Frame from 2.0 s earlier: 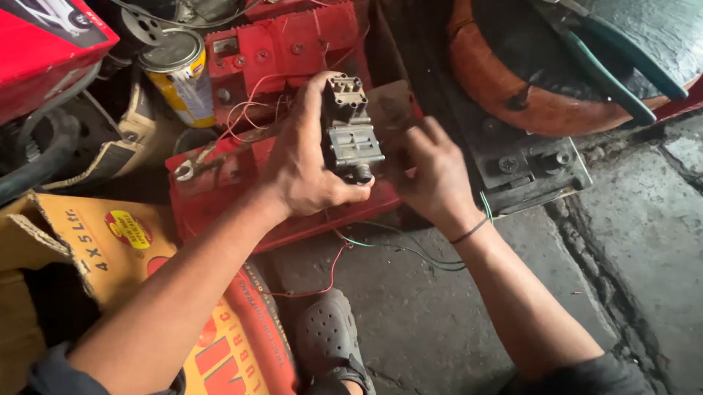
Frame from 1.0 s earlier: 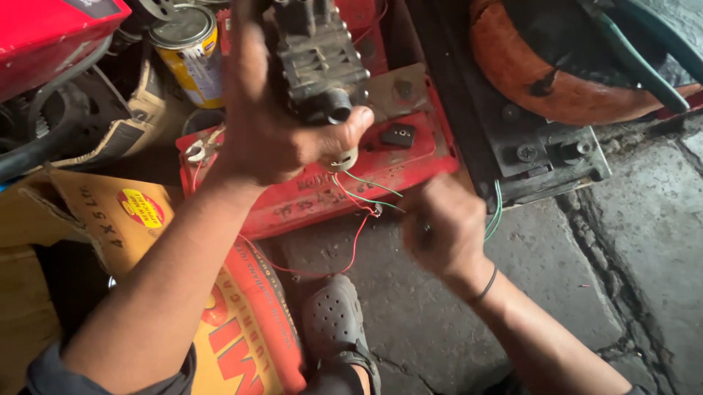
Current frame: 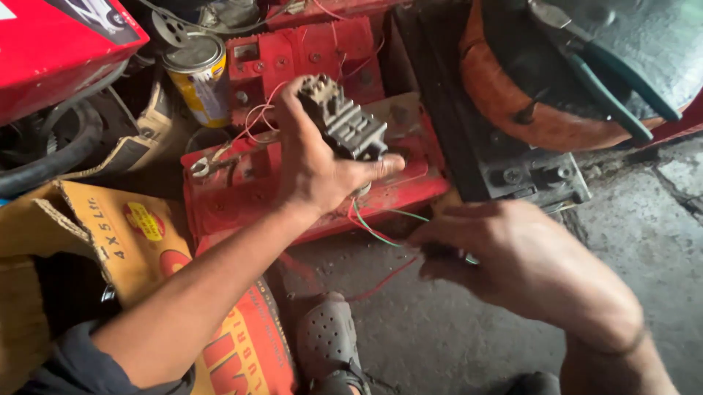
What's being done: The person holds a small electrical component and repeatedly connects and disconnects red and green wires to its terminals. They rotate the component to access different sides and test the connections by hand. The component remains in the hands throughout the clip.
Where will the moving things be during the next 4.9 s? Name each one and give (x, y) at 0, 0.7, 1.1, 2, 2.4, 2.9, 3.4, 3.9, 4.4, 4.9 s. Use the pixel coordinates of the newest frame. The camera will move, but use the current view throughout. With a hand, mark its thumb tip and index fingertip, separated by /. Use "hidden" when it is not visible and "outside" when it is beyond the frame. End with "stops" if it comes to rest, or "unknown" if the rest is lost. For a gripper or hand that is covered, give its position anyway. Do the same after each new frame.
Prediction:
grey plastic pump head with yellow insert: (345, 121) (363, 145) (389, 173) (368, 131) (353, 163) (353, 165) (359, 163) (331, 135) (303, 98) (333, 130)
twin silver motor unit with wires: (360, 189) (359, 200) hidden hidden hidden (376, 194) (371, 188) (365, 181) (352, 142) (351, 165)
small black microswitch with red wires: (434, 251) (411, 169) (428, 196) (404, 168) (405, 147) (460, 174) (471, 121) (476, 109) (481, 167) (424, 142)
left hand: (399, 161)/(308, 79) (374, 186)/(346, 113) (407, 209)/(378, 153) (375, 159)/(357, 89) (345, 215)/(373, 115) (370, 218)/(356, 110) (374, 217)/(379, 114) (334, 198)/(346, 93) (305, 146)/(295, 54) (368, 177)/(335, 92)
right hand: (416, 275)/(411, 245) (413, 172)/(408, 161) (437, 209)/(432, 194) (413, 178)/(410, 159) (413, 153)/(411, 135) (471, 174)/(460, 173) (487, 127)/(485, 105) (495, 118)/(497, 107) (508, 167)/(491, 152) (441, 142)/(429, 124)

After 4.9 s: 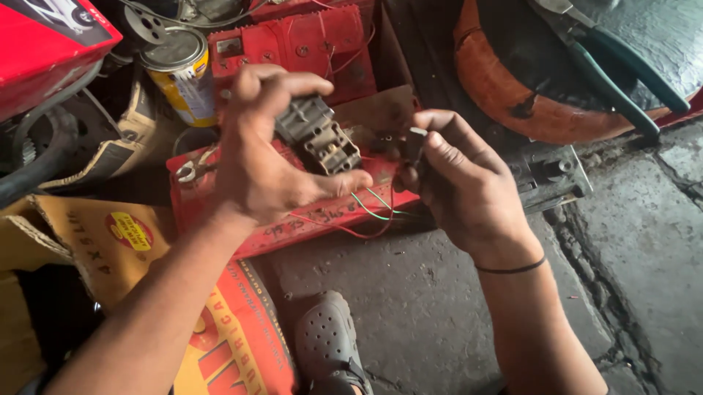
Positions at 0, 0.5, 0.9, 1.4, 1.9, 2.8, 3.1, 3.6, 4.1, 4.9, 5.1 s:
grey plastic pump head with yellow insert: (316, 135) (304, 137) (261, 109) (326, 130) (315, 133) (216, 61) (208, 64) (335, 151) (344, 161) (292, 101) (292, 102)
twin silver motor unit with wires: (336, 175) (336, 200) (302, 171) (345, 200) (331, 214) (261, 135) (258, 130) hidden hidden (323, 179) (334, 173)
small black microswitch with red wires: (415, 144) (409, 119) (387, 148) (394, 164) (378, 187) (464, 164) (392, 284) (403, 132) (401, 141) (441, 159) (389, 192)
left hand: (356, 183)/(316, 95) (280, 164)/(303, 63) (199, 103)/(271, 65) (260, 83)/(297, 90) (281, 148)/(295, 90) (167, 92)/(233, 31) (190, 94)/(226, 47) (329, 220)/(346, 79) (323, 213)/(355, 92) (324, 162)/(301, 71) (342, 149)/(276, 87)
right hand: (433, 143)/(420, 123) (404, 128)/(397, 108) (389, 151)/(375, 142) (395, 165)/(387, 154) (375, 189)/(381, 168) (463, 183)/(467, 158) (400, 302)/(413, 258) (414, 143)/(400, 107) (408, 158)/(410, 122) (443, 165)/(433, 133) (403, 205)/(385, 175)

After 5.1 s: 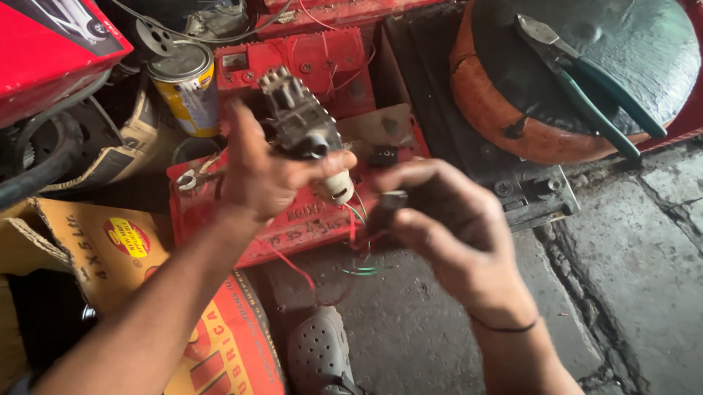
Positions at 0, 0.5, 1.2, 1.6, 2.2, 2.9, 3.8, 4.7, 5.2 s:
grey plastic pump head with yellow insert: (299, 115) (335, 130) (339, 164) (356, 159) (354, 151) (295, 106) (262, 105) (257, 103) (318, 131)
twin silver motor unit with wires: (336, 184) (336, 198) (337, 216) hidden hidden (308, 162) (302, 161) (291, 158) (315, 188)
small black microswitch with red wires: (391, 203) (327, 168) (379, 143) (402, 150) (401, 187) (486, 162) (521, 180) (461, 182) (452, 182)
left hand: (345, 161)/(283, 101) (345, 157)/(300, 117) (337, 193)/(325, 144) (367, 184)/(325, 152) (355, 170)/(322, 155) (309, 124)/(238, 91) (252, 101)/(219, 87) (257, 104)/(203, 83) (309, 148)/(267, 99)
right hand: (404, 216)/(388, 186) (332, 179)/(326, 152) (391, 143)/(381, 119) (411, 161)/(415, 133) (408, 188)/(401, 177) (496, 162)/(488, 147) (537, 180)/(520, 181) (475, 178)/(469, 167) (471, 184)/(449, 174)

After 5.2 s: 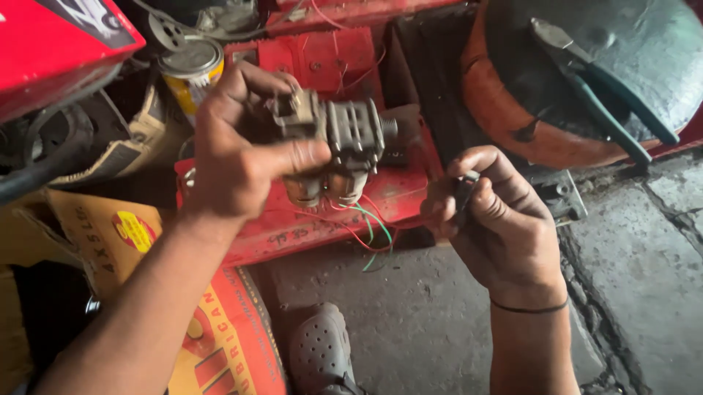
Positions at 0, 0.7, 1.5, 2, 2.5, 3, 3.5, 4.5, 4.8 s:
grey plastic pump head with yellow insert: (333, 129) (376, 170) (390, 169) (378, 168) (370, 160) (347, 146) (326, 119) (294, 136) (323, 211)
twin silver motor unit with wires: (327, 187) hidden hidden hidden hidden (348, 183) (332, 165) (305, 211) (294, 278)
small black microswitch with red wires: (467, 184) (412, 190) (415, 197) (420, 191) (421, 176) (444, 162) (470, 150) (469, 131) (404, 168)
left hand: (323, 147)/(283, 96) (362, 191)/(356, 158) (366, 194)/(360, 181) (374, 194)/(346, 163) (372, 187)/(345, 142) (336, 162)/(328, 115) (287, 117)/(288, 84) (270, 98)/(307, 92) (317, 131)/(364, 154)
right hand: (486, 187)/(463, 176) (424, 195)/(419, 176) (428, 201)/(420, 183) (432, 194)/(427, 173) (422, 190)/(437, 164) (444, 173)/(455, 148) (477, 155)/(478, 130) (485, 138)/(478, 121) (412, 180)/(419, 152)

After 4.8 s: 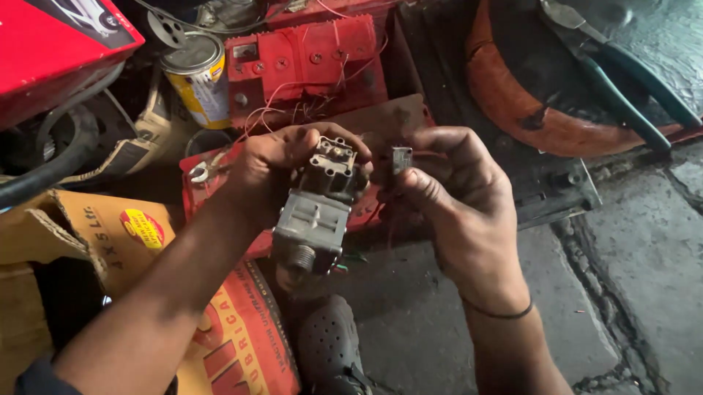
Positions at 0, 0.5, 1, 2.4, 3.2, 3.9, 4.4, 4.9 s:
grey plastic pump head with yellow insert: (320, 206) (329, 219) (289, 173) (295, 107) (321, 115) (324, 117) (346, 136) (341, 139)
twin silver motor unit with wires: (291, 274) (283, 267) (291, 260) (311, 167) (329, 191) (333, 193) (355, 199) (347, 207)
small black microswitch with red wires: (401, 161) (380, 178) (436, 155) (471, 212) (480, 205) (439, 238) hidden hidden
left hand: (311, 125)/(361, 147) (328, 147)/(350, 161) (270, 101)/(315, 111) (240, 76)/(252, 82) (263, 72)/(304, 88) (259, 79)/(294, 95) (345, 135)/(339, 114) (343, 136)/(336, 121)
right hand: (409, 173)/(417, 144) (388, 192)/(399, 157) (449, 166)/(455, 139) (478, 182)/(419, 164) (545, 147)/(458, 135) (501, 152)/(403, 150) (361, 206)/(357, 203) (353, 193)/(349, 192)

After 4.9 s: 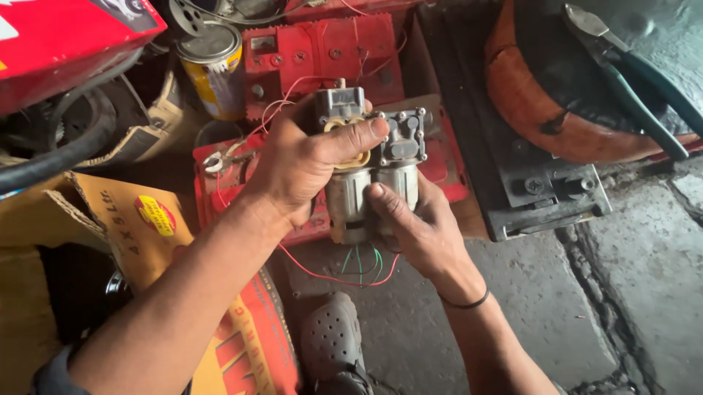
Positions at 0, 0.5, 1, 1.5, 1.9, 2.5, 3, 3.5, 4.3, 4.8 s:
grey plastic pump head with yellow insert: (371, 132) (283, 59) (332, 104) (338, 114) (341, 113) (369, 121) (376, 129) (378, 128) (390, 135) hidden
twin silver motor unit with wires: (371, 200) (345, 240) (444, 201) (493, 176) (440, 184) (402, 180) (409, 184) (407, 187) (415, 193) hidden
small black microswitch with red wires: hidden hidden (406, 265) (458, 262) (437, 290) hidden hidden hidden hidden hidden
left hand: (376, 128)/(366, 113) (253, 27)/(268, 28) (315, 75)/(335, 84) (322, 83)/(341, 93) (311, 84)/(345, 95) (354, 115)/(361, 108) (370, 129)/(364, 118) (378, 130)/(365, 121) (394, 146)/(373, 127) (218, 162)/(214, 151)
right hand: (377, 186)/(370, 186) (347, 246)/(349, 235) (497, 193)/(422, 157) (583, 203)/(494, 137) (504, 190)/(443, 148) (371, 213)/(434, 149) (375, 211)/(433, 143) (375, 213)/(446, 155) (378, 212)/(451, 155) (152, 294)/(176, 221)

